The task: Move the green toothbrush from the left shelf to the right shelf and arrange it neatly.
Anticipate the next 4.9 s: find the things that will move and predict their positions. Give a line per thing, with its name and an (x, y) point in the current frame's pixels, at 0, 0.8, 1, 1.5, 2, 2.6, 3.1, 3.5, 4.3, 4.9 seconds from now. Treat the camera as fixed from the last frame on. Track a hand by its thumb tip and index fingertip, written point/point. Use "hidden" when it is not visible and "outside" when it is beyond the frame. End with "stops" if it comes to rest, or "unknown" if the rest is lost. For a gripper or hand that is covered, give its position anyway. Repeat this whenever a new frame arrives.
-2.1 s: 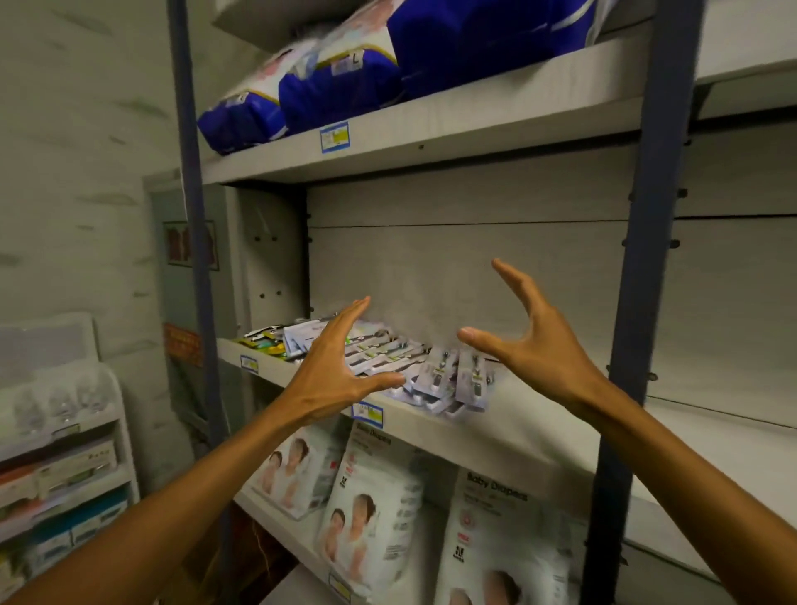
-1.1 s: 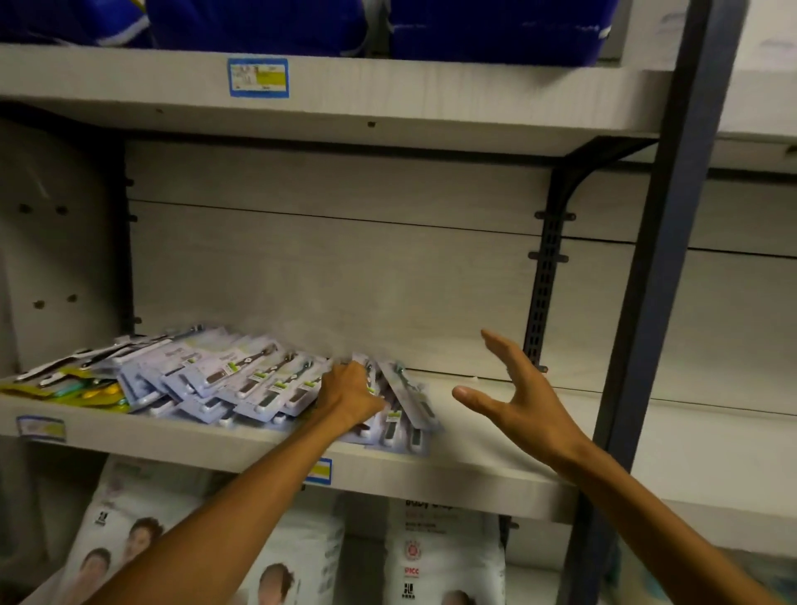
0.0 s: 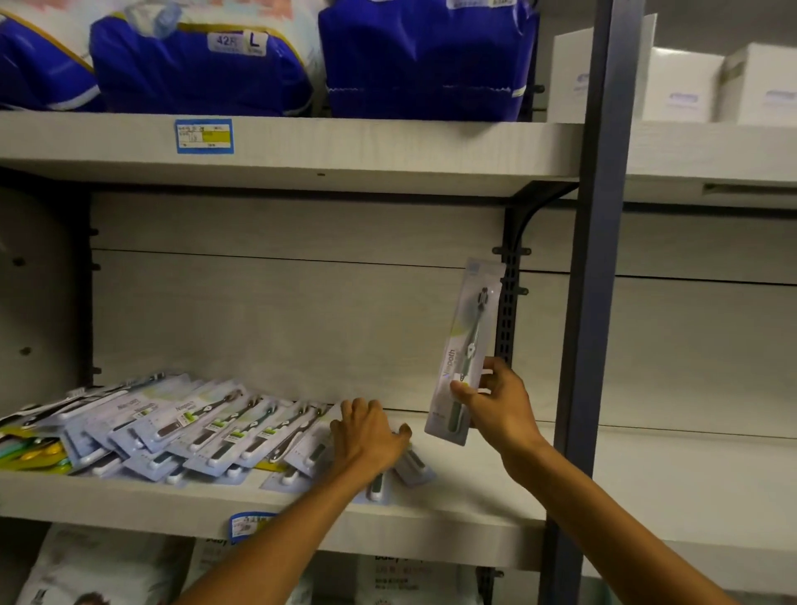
packaged green toothbrush: (466, 352) (477, 359) (468, 356) (466, 349) (643, 348) outside outside outside outside outside
packaged green toothbrush: (410, 462) (396, 409) (392, 384) (391, 366) (539, 376) outside outside outside outside outside
left hand: (406, 422)/(382, 412) (409, 409)/(383, 406) (396, 391)/(380, 390) (413, 415)/(378, 360) (567, 460)/(506, 378) outside outside outside outside outside
right hand: (453, 379)/(467, 361) (468, 388)/(480, 370) (460, 386)/(473, 363) (455, 395)/(470, 366) (646, 430)/(661, 385) outside outside outside outside outside

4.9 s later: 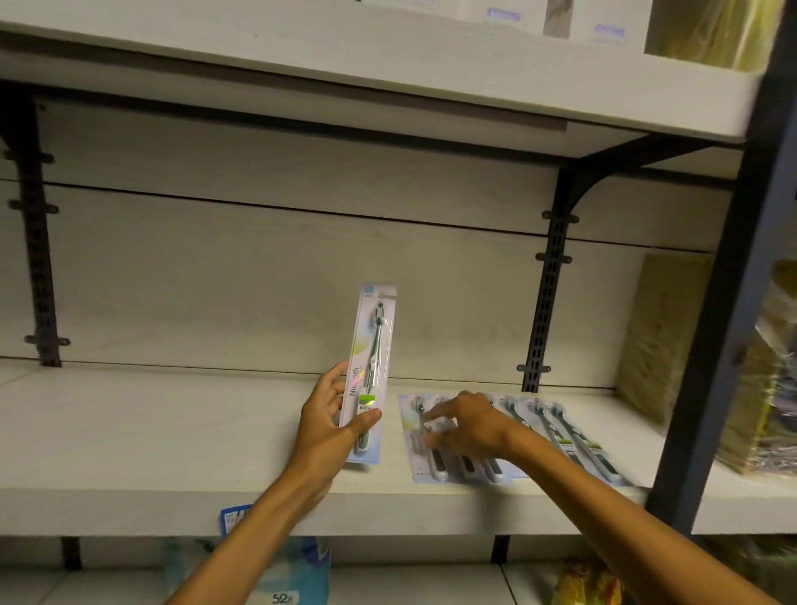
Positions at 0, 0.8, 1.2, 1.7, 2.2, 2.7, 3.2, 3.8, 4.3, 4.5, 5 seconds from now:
packaged green toothbrush: (370, 372) (398, 432) (402, 435) (402, 441) (402, 441) (402, 441) hidden hidden hidden hidden hidden
left hand: (379, 413)/(356, 363) (409, 444)/(401, 423) (412, 445)/(405, 419) (431, 414)/(393, 363) (324, 431)/(271, 326) outside outside outside outside outside outside
right hand: (423, 433)/(421, 417) (476, 398)/(501, 359) (475, 402)/(498, 364) (468, 405)/(485, 351) (345, 395)/(390, 309) outside outside outside outside outside outside

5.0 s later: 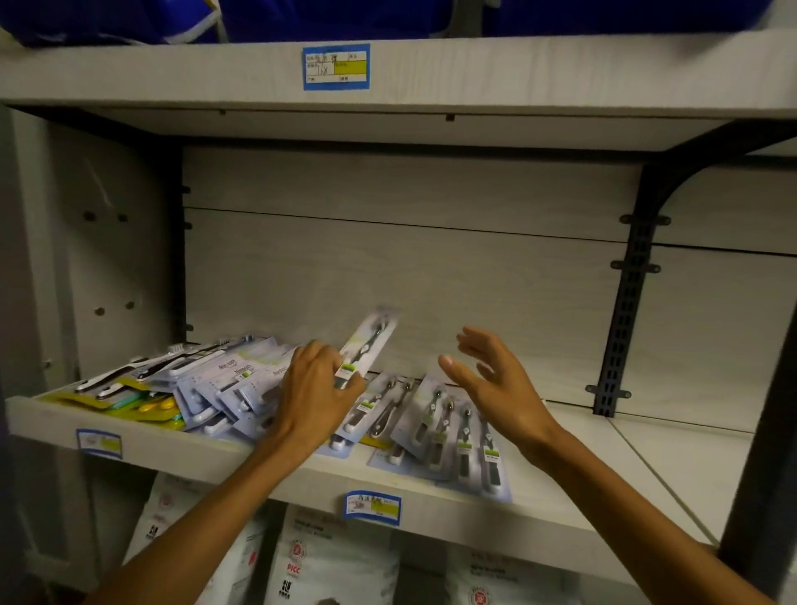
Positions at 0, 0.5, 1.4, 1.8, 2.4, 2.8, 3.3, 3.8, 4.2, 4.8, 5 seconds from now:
packaged green toothbrush: (360, 353) (465, 335) (519, 367) (570, 341) outside outside hidden outside outside outside outside
packaged green toothbrush: (422, 414) (421, 405) (418, 387) (465, 334) (656, 359) outside outside outside outside outside outside
left hand: (357, 372)/(341, 374) (457, 385)/(443, 369) (429, 405)/(405, 383) (469, 395)/(446, 338) (674, 470)/(634, 378) outside outside outside outside outside outside
right hand: (442, 357)/(459, 324) (453, 359)/(458, 349) (521, 372)/(530, 358) (571, 370)/(581, 342) outside outside unknown

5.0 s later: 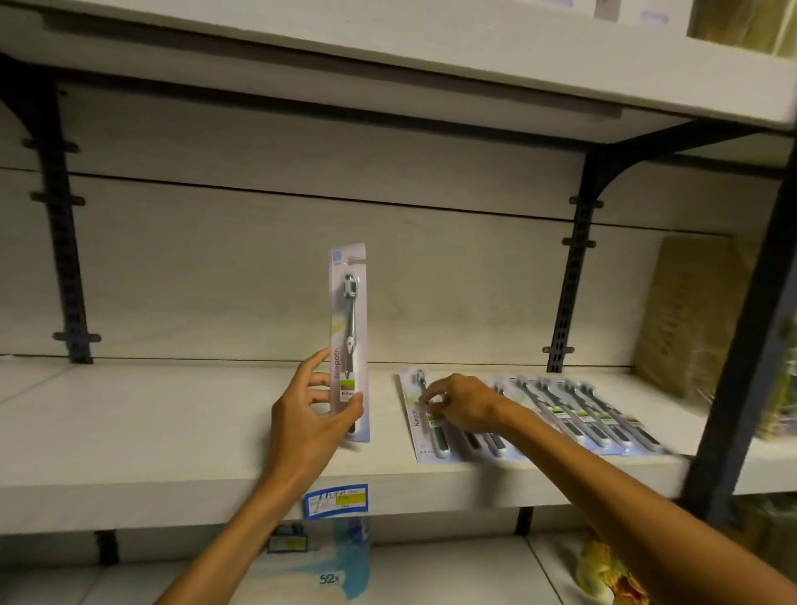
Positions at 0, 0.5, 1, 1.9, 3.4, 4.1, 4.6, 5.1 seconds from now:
packaged green toothbrush: (350, 342) (360, 349) (403, 383) (418, 416) hidden hidden hidden hidden
left hand: (361, 396)/(333, 349) (367, 398)/(343, 352) (413, 401)/(405, 393) (438, 409)/(397, 397) unknown
right hand: (432, 405)/(418, 401) (446, 358)/(445, 336) (468, 376)/(497, 327) (459, 392)/(489, 328) unknown

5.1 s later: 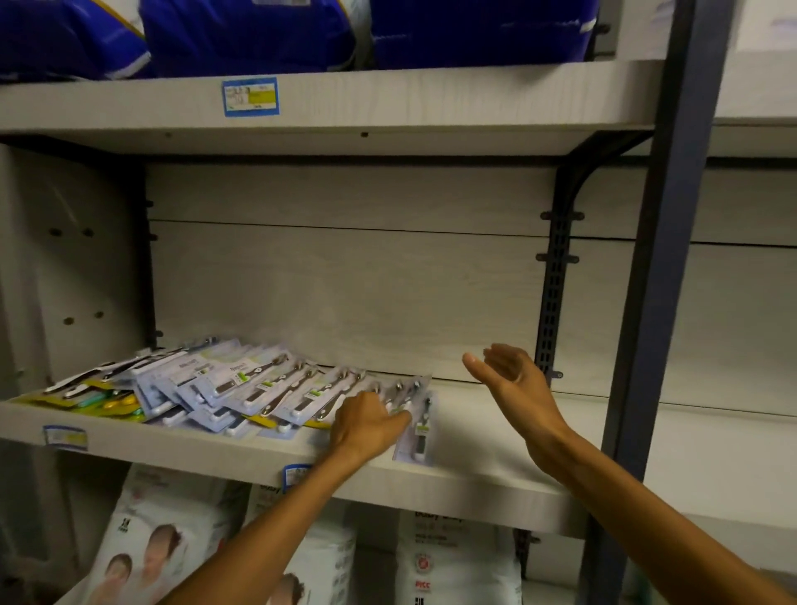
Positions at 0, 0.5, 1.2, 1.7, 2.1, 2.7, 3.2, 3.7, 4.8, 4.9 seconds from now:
packaged green toothbrush: (398, 402) (419, 354) (486, 336) (490, 335) (509, 315) (710, 320) outside outside outside outside
packaged green toothbrush: (420, 430) (420, 430) (420, 430) (423, 392) (423, 316) (587, 267) outside outside outside outside
left hand: (406, 409)/(386, 429) (424, 370)/(409, 387) (444, 415)/(424, 393) (427, 394)/(415, 411) (436, 367)/(405, 333) (624, 368)/(560, 291) outside outside outside outside
right hand: (466, 355)/(487, 340) (445, 358)/(458, 364) (469, 361)/(475, 342) (476, 368)/(484, 342) (489, 358)/(499, 333) (706, 399)/(715, 362) outside outside outside outside

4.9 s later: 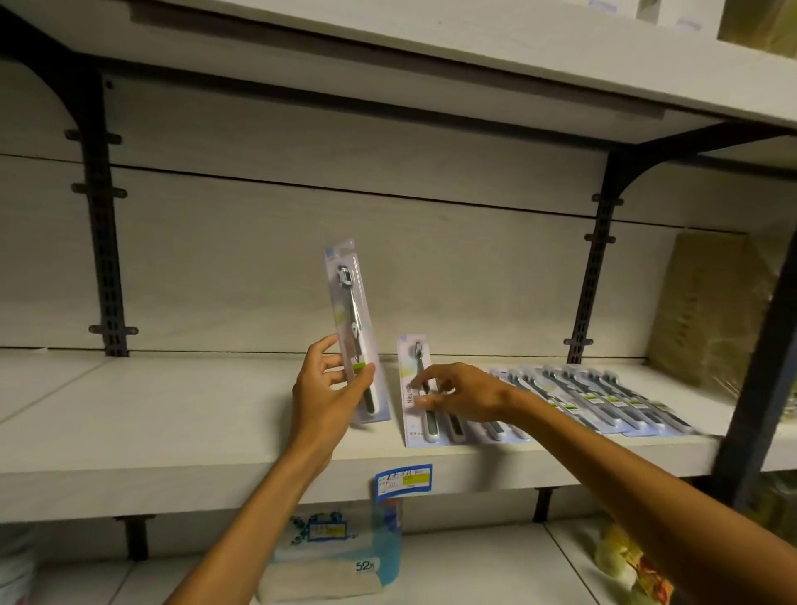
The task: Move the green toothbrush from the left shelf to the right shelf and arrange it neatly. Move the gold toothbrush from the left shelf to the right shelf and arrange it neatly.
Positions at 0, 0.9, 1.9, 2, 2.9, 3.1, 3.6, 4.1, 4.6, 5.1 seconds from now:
packaged green toothbrush: (421, 390) (424, 407) (424, 407) (424, 407) (424, 407) (424, 407) hidden hidden hidden hidden
packaged green toothbrush: (356, 332) (390, 364) (392, 403) (392, 402) (412, 406) (412, 406) hidden hidden hidden hidden
left hand: (371, 364)/(343, 334) (402, 382)/(384, 362) (400, 396)/(391, 388) (404, 398)/(388, 392) (336, 420)/(262, 259) (104, 477)/outside unknown
right hand: (415, 398)/(410, 385) (453, 360)/(474, 322) (459, 366)/(464, 340) (458, 368)/(463, 341) (389, 403)/(413, 280) (201, 464)/(255, 272) unknown

